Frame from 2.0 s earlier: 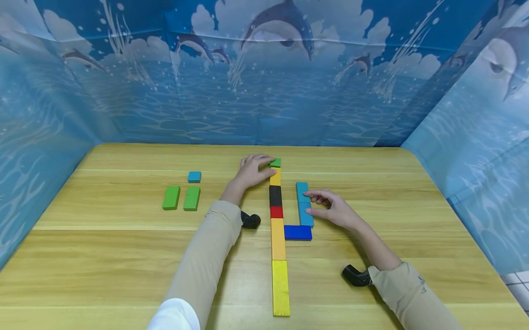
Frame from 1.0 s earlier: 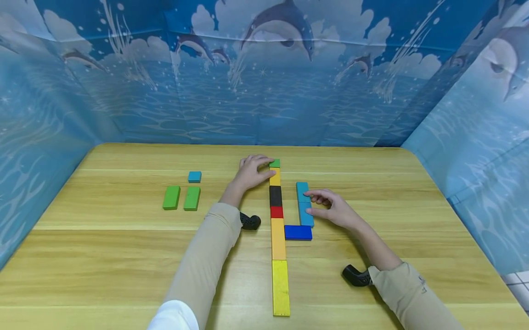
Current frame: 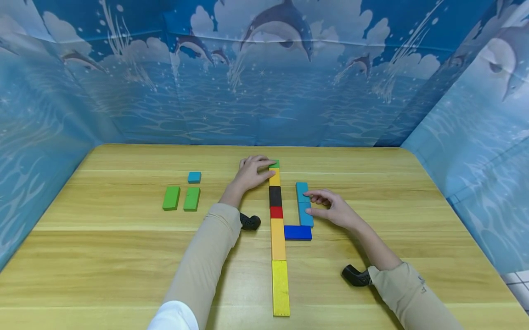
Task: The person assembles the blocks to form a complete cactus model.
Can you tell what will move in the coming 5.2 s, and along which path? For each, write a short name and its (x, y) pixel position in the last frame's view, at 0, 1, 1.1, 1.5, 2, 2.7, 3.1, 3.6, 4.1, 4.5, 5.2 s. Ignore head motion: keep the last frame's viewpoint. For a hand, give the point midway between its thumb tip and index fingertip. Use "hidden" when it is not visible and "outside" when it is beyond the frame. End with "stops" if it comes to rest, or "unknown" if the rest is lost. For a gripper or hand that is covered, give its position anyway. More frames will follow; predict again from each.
green rectangular block: (171, 198) (171, 198) (171, 198) (171, 198) (171, 198) (171, 199) (168, 201) (164, 205) (162, 206) (162, 201) (198, 188)
left hand: (284, 167) (273, 160) (269, 159) (247, 168) (205, 184) (183, 194) (174, 196) (171, 201) (167, 205) (167, 201) (203, 188)

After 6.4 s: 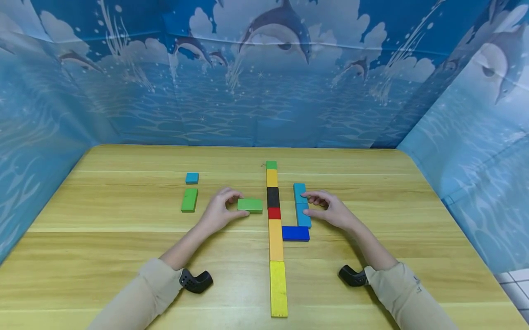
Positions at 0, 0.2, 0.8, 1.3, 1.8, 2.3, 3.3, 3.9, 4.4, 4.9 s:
green rectangular block: (189, 200) (189, 200) (189, 200) (189, 200) (189, 200) (189, 200) (189, 200) (190, 199) (192, 196) (215, 189)
left hand: (255, 206) (258, 207) (260, 208) (261, 210) (261, 209) (237, 198) (198, 198) (197, 199) (200, 196) (222, 190)

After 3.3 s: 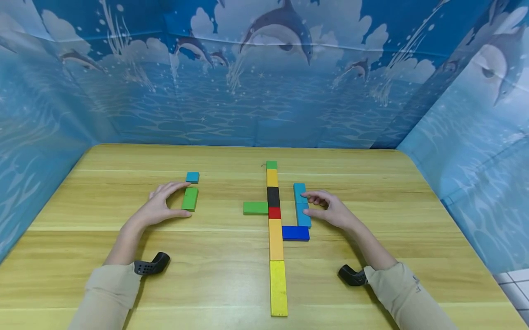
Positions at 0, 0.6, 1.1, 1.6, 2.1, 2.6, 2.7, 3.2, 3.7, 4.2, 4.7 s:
green rectangular block: (190, 199) (190, 199) (193, 196) (215, 189) (235, 187) (242, 189) (242, 189) (242, 189) (246, 190) stops
left hand: (198, 198) (197, 198) (200, 196) (222, 190) (242, 187) (249, 189) (249, 190) (248, 185) (251, 186) stops

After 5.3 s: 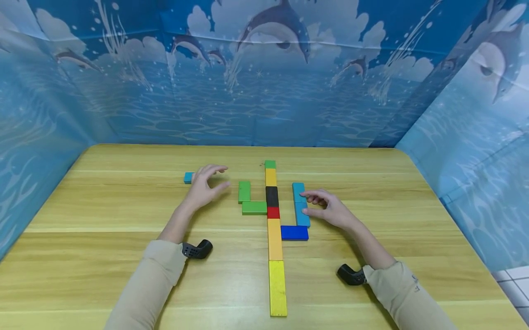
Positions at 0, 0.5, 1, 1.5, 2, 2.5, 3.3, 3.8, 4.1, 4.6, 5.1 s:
small light blue square block: (189, 178) (189, 178) (189, 178) (191, 177) (195, 174) (217, 172) (242, 174) (244, 175) (244, 175) (245, 176) hidden
left hand: (236, 176) (199, 172) (197, 176) (197, 177) (201, 174) (223, 171) (249, 173) stops

